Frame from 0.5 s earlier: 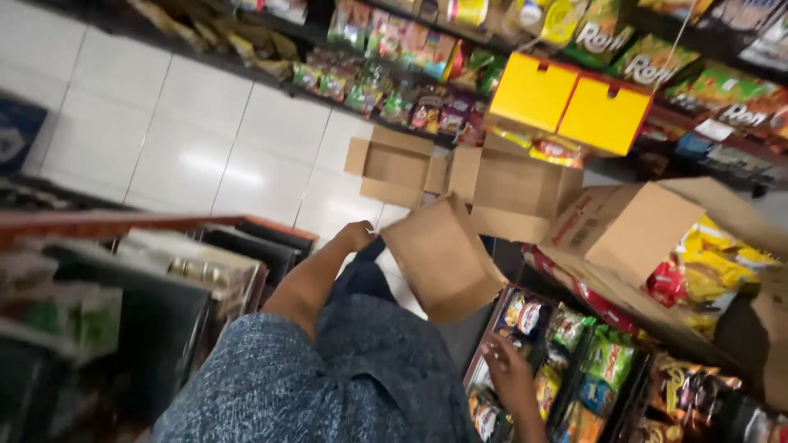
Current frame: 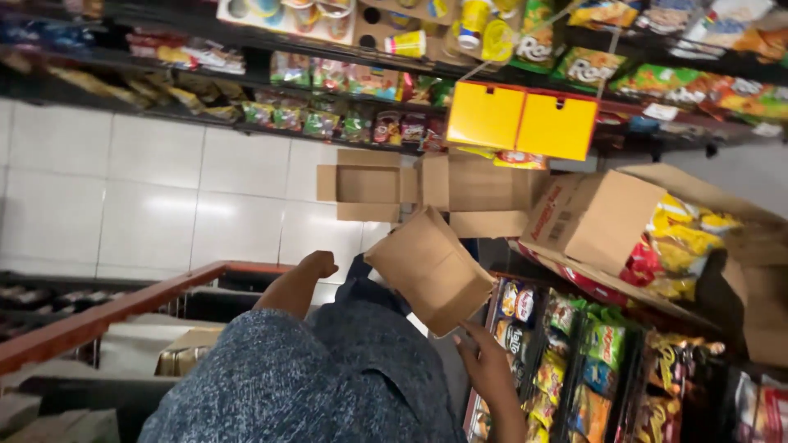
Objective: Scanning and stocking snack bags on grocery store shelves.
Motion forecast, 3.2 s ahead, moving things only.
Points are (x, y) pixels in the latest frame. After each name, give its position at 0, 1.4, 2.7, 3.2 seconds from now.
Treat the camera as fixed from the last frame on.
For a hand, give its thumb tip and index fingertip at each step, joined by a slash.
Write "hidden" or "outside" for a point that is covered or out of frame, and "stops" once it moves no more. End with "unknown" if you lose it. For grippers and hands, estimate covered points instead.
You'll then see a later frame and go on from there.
maroon plaid cloth pouch: hidden outside (483, 358) (464, 362)
black handheld barcode scanner: hidden outside (542, 400) (493, 373)
left hand: (338, 268)/(329, 266) outside (468, 352)/(474, 329) (456, 361)/(447, 348)
right hand: (458, 341)/(463, 322) outside (536, 398)/(537, 386) (480, 363)/(478, 357)

